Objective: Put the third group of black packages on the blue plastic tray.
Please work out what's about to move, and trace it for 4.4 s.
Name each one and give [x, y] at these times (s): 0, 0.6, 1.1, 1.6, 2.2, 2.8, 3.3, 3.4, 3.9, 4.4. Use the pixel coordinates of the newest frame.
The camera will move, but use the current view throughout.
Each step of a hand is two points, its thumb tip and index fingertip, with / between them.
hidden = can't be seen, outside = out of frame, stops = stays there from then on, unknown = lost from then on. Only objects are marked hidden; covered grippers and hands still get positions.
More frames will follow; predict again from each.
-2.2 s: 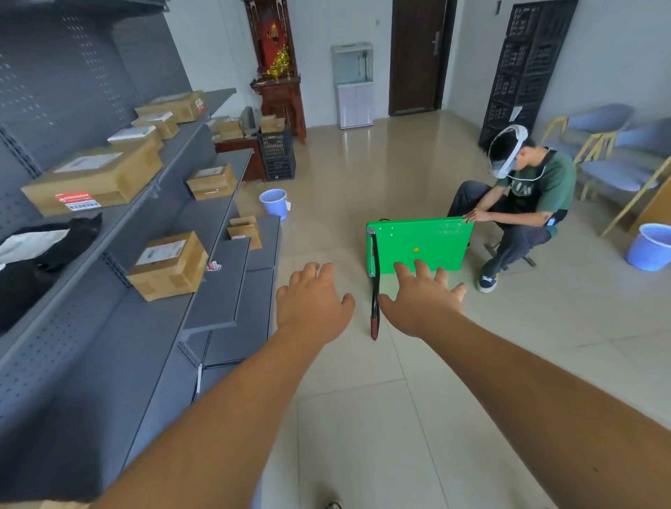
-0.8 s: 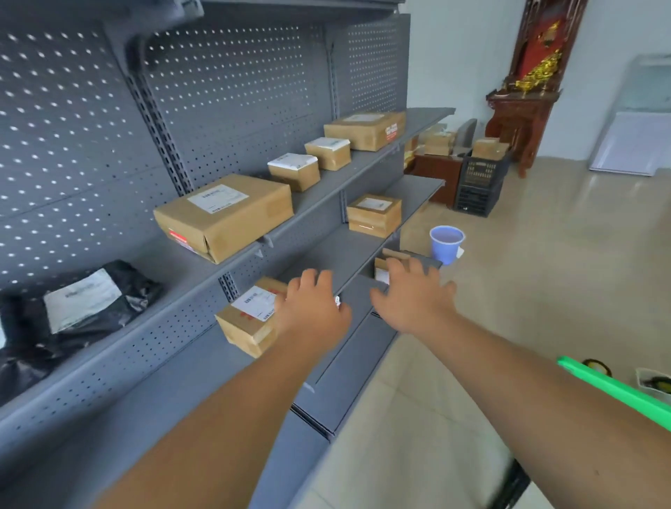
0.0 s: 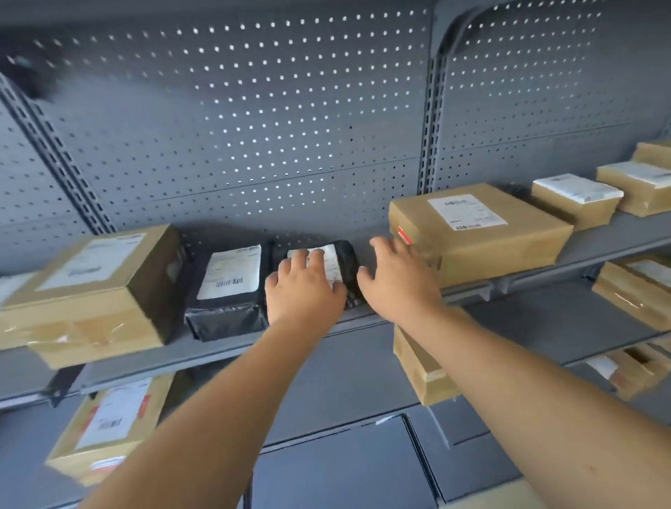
boxy black plastic package with white label: [229, 290] [229, 290] [238, 286] [239, 292] [236, 358] outside hidden hidden hidden hidden
crumpled black plastic package with white label: [327, 271] [327, 271] [331, 273] [334, 281] [331, 319] [161, 449] outside outside hidden hidden
left hand: [337, 278]/[318, 254] [261, 268]/[227, 251] [267, 282]/[229, 259] [267, 291]/[231, 263] [274, 356]/[222, 321] outside unknown
right hand: [364, 268]/[376, 251] [277, 269]/[299, 248] [297, 282]/[317, 243] [312, 285]/[324, 263] [315, 330]/[311, 296] [109, 500]/[113, 410] outside unknown

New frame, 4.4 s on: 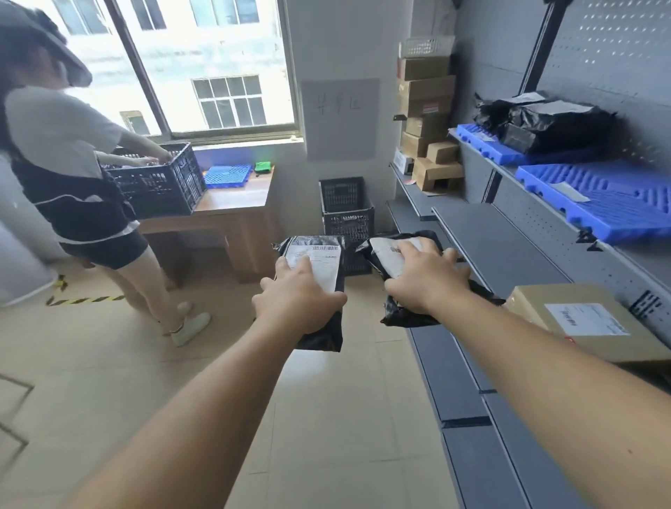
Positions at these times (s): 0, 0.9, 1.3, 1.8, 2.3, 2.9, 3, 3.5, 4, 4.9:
boxy black plastic package with white label: [311, 291] [307, 181] [324, 147] [350, 114] [397, 88] [472, 58] [480, 59] [495, 70] [493, 72] [492, 75]
crumpled black plastic package with white label: [407, 277] [356, 172] [370, 142] [388, 115] [428, 81] [510, 59] [521, 60] [531, 79] [525, 85] [521, 86]
left hand: [338, 295]/[305, 269] [322, 178]/[303, 170] [341, 144]/[322, 137] [360, 117]/[351, 113] [406, 94]/[404, 87] [486, 69]/[490, 61] [495, 69]/[500, 63] [514, 81]/[535, 65] [522, 73]/[535, 67] [558, 88]/[591, 74]
right hand: [393, 281]/[399, 247] [348, 171]/[352, 155] [363, 141]/[365, 128] [380, 117]/[388, 106] [424, 87]/[441, 73] [511, 70]/[540, 51] [522, 73]/[554, 54] [536, 88]/[567, 82] [546, 76]/[575, 79] [562, 109]/[606, 109]

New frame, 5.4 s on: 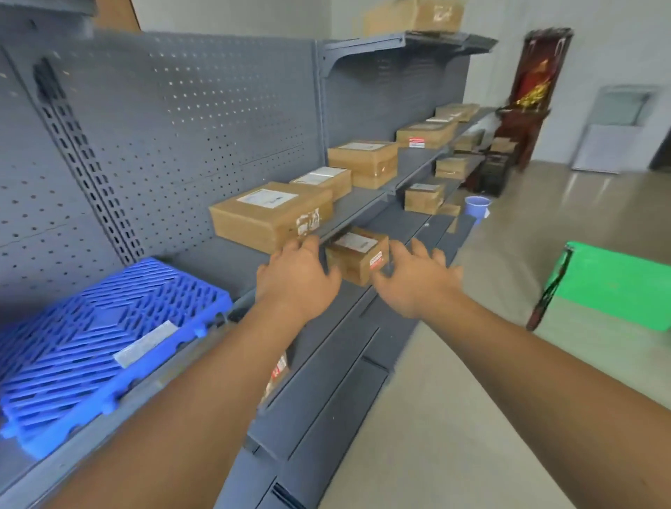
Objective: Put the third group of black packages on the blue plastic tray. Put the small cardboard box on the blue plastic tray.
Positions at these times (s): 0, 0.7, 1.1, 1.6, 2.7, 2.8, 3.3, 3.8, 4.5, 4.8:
left hand: [336, 265]/[316, 242] [458, 218]/[450, 202] [493, 208]/[486, 197] [531, 176]/[524, 165] [538, 153]/[533, 147] [542, 152]/[537, 146] [543, 143]/[537, 140] [526, 130]/[522, 126] [518, 122]/[514, 118] [506, 113]/[500, 108]
right hand: [373, 266]/[393, 243] [481, 226]/[504, 213] [512, 212]/[533, 204] [546, 183]/[560, 174] [549, 155]/[558, 150] [554, 153]/[563, 149] [553, 145]/[559, 142] [538, 132]/[544, 129] [528, 124]/[532, 121] [511, 115]/[514, 114]

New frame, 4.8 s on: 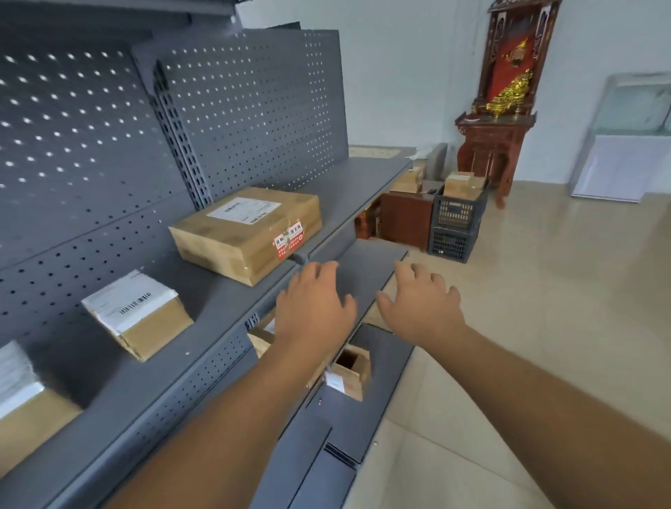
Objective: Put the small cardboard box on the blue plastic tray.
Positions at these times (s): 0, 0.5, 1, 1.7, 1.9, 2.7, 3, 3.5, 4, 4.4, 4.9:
small cardboard box with white barcode label: [26, 404] [26, 404] [26, 404] outside outside hidden hidden hidden hidden hidden hidden
small cardboard box with white label: [137, 314] [137, 314] [137, 314] [134, 310] [133, 310] outside hidden hidden hidden hidden hidden
left hand: [349, 290]/[333, 259] [196, 275]/[175, 249] [41, 335]/outside [50, 379]/outside [51, 382]/outside outside unknown
right hand: [379, 289]/[397, 268] [222, 255]/[231, 226] [95, 296]/[108, 270] [101, 336]/[107, 303] [103, 336]/[105, 303] outside unknown

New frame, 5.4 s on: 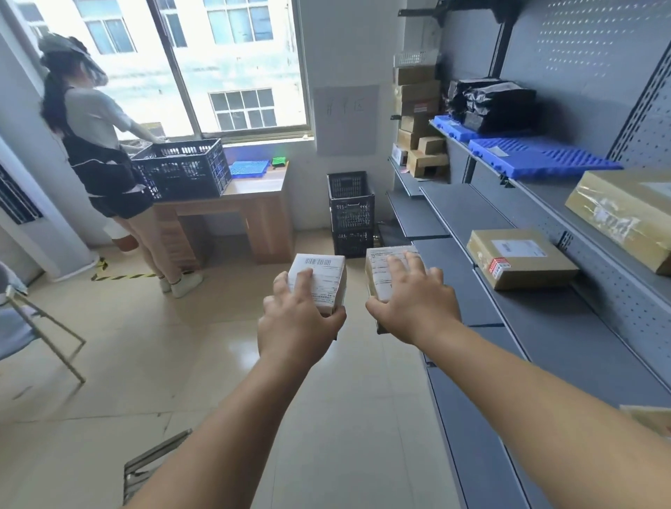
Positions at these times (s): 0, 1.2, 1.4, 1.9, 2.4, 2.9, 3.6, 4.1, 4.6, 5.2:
small cardboard box with white barcode label: [318, 289] [337, 163] [352, 157] [421, 125] [507, 113] [545, 123] [547, 134] [541, 127] stops
small cardboard box with white label: [394, 282] [386, 164] [397, 159] [466, 124] [556, 128] [584, 148] [575, 159] [572, 155] stops
left hand: [340, 302]/[305, 269] [345, 159]/[332, 148] [359, 154]/[348, 142] [426, 122]/[418, 109] [505, 111]/[503, 96] [533, 121]/[541, 106] [533, 129]/[546, 114] [531, 119]/[545, 103] [532, 121]/[547, 108] [518, 145]/[547, 125]
right hand: [371, 294]/[393, 256] [368, 157]/[383, 141] [379, 152]/[393, 136] [444, 116]/[465, 99] [521, 112]/[553, 96] [543, 122]/[577, 112] [537, 122]/[573, 121] [539, 116]/[573, 114] [534, 127]/[567, 126] [516, 147]/[551, 151]

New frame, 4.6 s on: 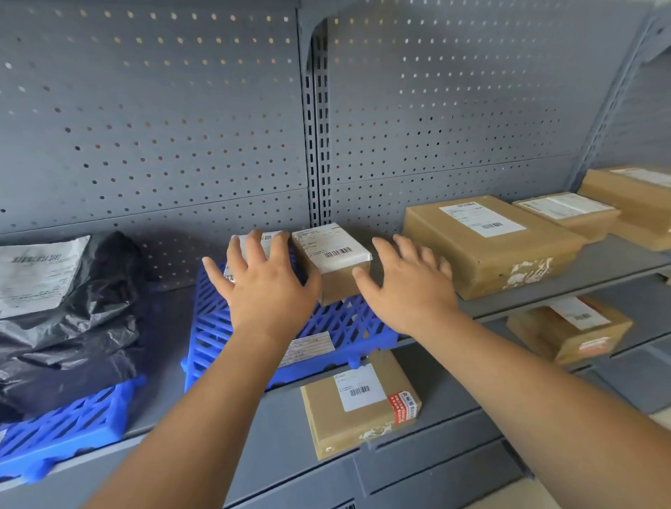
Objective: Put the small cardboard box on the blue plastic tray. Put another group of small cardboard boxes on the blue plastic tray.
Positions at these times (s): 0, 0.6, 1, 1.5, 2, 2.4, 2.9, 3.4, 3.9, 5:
small taped cardboard box with white label: [556, 218] [556, 218] [556, 218] [556, 218] [556, 218] [556, 218] [556, 218] [556, 218] [553, 218] [595, 193]
small taped cardboard box with white label: [585, 214] [585, 214] [585, 214] [585, 214] [585, 214] [585, 214] [585, 214] [585, 214] [589, 216] [636, 193]
left hand: [312, 265]/[283, 236] [529, 301]/[489, 251] outside outside outside [670, 222]/[648, 194] [624, 209]/[593, 190] [606, 213]/[572, 195] [600, 224]/[568, 205] [652, 199]/[618, 178]
right hand: [358, 267]/[377, 237] [571, 305]/[579, 268] outside outside outside outside [642, 198]/[631, 185] [599, 202]/[582, 191] [609, 216]/[596, 198] [670, 196]/[657, 175]

